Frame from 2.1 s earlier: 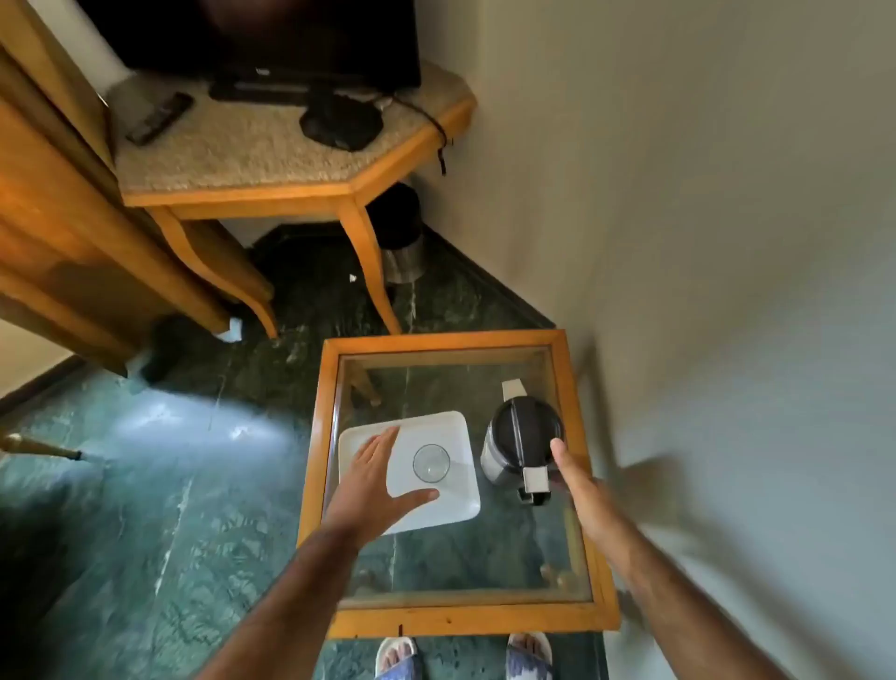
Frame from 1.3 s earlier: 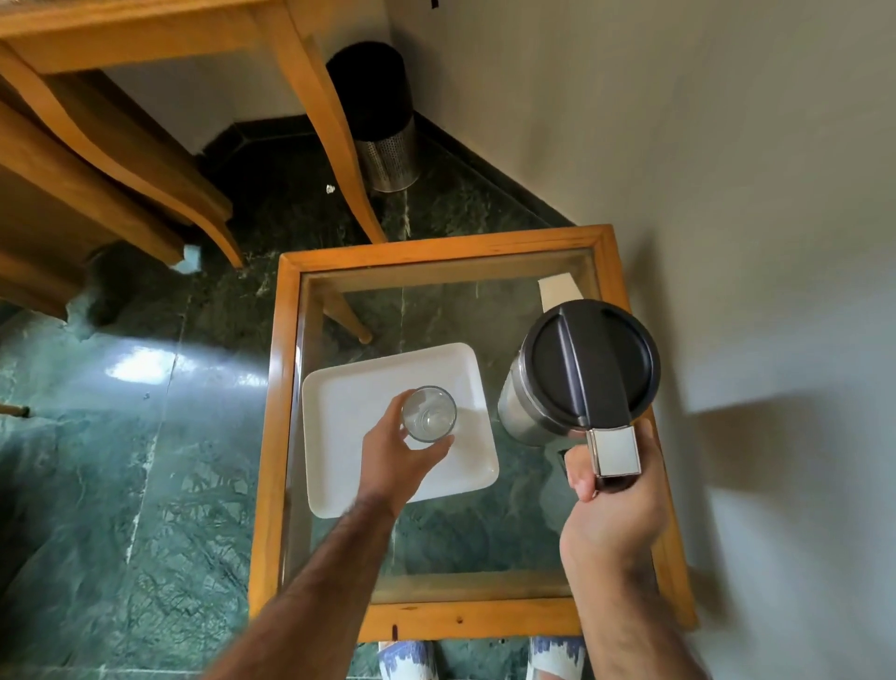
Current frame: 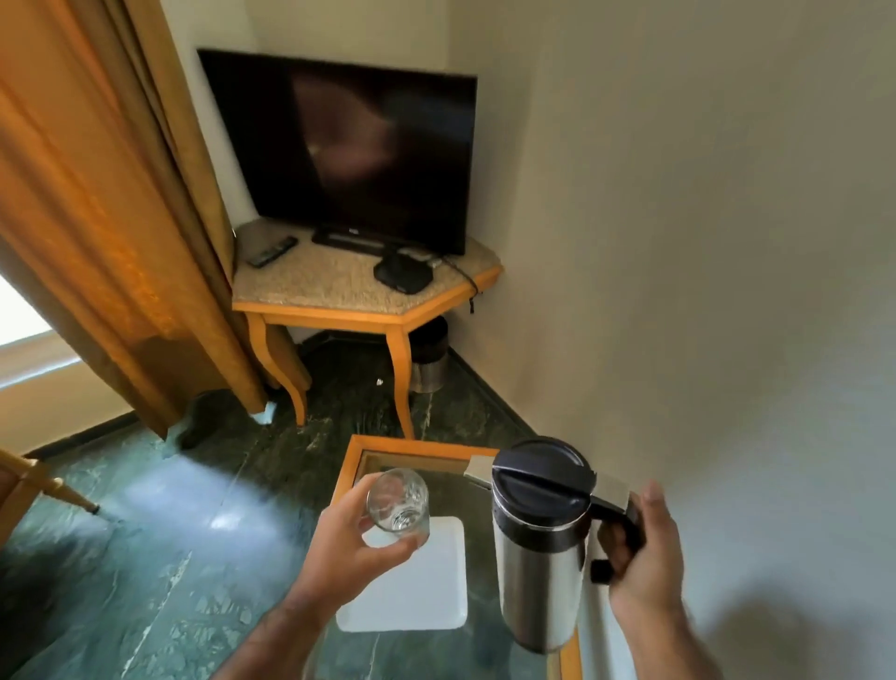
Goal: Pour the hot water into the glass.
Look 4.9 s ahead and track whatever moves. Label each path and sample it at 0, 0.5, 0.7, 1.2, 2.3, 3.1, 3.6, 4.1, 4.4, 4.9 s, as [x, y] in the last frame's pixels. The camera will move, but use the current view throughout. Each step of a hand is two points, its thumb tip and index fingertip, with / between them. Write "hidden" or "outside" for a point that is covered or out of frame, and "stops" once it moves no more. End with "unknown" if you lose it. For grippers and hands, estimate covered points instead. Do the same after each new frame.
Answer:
clear drinking glass: [400, 508] [375, 502] [373, 495] [364, 486] [371, 478] [378, 476] [380, 455] [381, 464] [380, 469] [390, 484]
steel kettle with black lid: [540, 540] [564, 540] [563, 524] [595, 467] [613, 394] [650, 350] [655, 336] [656, 344] [677, 349] [693, 359]
left hand: [426, 546]/[406, 490] [417, 534]/[399, 455] [421, 515]/[404, 436] [424, 498]/[411, 413] [434, 483]/[413, 377] [435, 481]/[423, 387] [434, 468]/[420, 376] [432, 474]/[413, 377] [431, 477]/[413, 390] [437, 491]/[418, 407]
right hand: [647, 482]/[621, 532] [692, 419]/[630, 456] [697, 340]/[709, 427] [645, 249]/[726, 339] [547, 198]/[661, 278] [504, 180]/[650, 235] [497, 169]/[656, 216] [496, 143]/[660, 208] [502, 150]/[658, 217] [509, 168]/[671, 236]

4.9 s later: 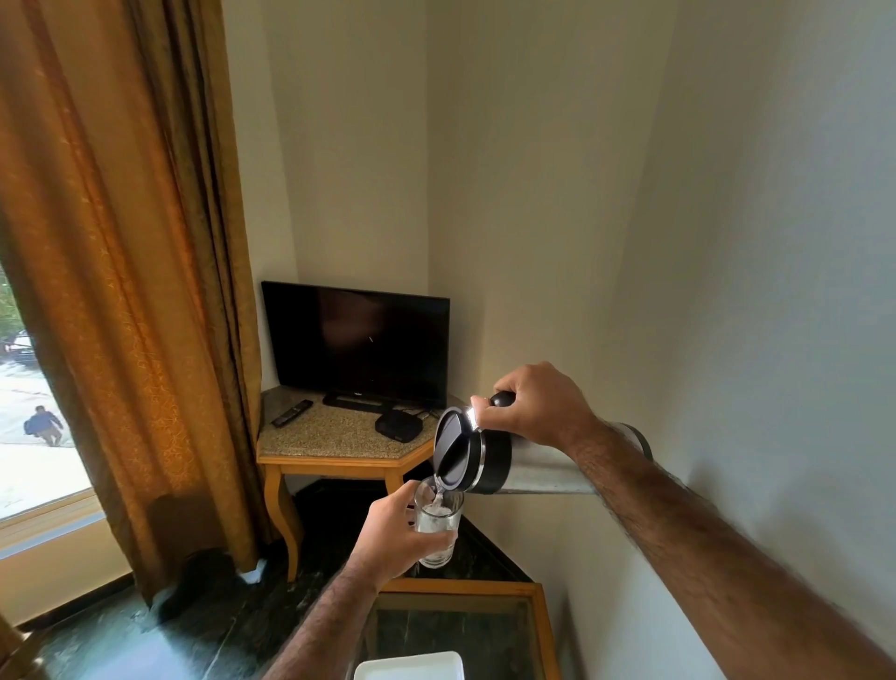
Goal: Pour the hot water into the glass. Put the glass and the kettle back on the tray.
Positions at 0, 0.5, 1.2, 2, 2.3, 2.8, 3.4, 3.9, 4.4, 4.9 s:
clear drinking glass: [438, 523] [437, 530] [440, 535] [440, 538] [442, 537] [441, 543] [440, 549] [439, 552] [440, 598] [440, 671]
steel kettle with black lid: [539, 457] [540, 457] [544, 463] [546, 466] [548, 466] [542, 482] [533, 518] [521, 547] [513, 577] [519, 626]
left hand: [454, 541]/[441, 499] [454, 548]/[441, 501] [461, 554]/[445, 503] [459, 562]/[444, 509] [463, 559]/[447, 508] [462, 560]/[441, 506] [464, 564]/[440, 513] [462, 575]/[437, 531] [459, 621]/[440, 582] outside/[439, 654]
right hand: [476, 405]/[521, 421] [473, 407]/[517, 421] [474, 410]/[521, 424] [480, 409]/[527, 425] [483, 407]/[533, 421] [492, 414]/[540, 435] [527, 421]/[561, 459] [566, 460]/[577, 511] [558, 542]/[547, 552] [561, 626]/[553, 628]

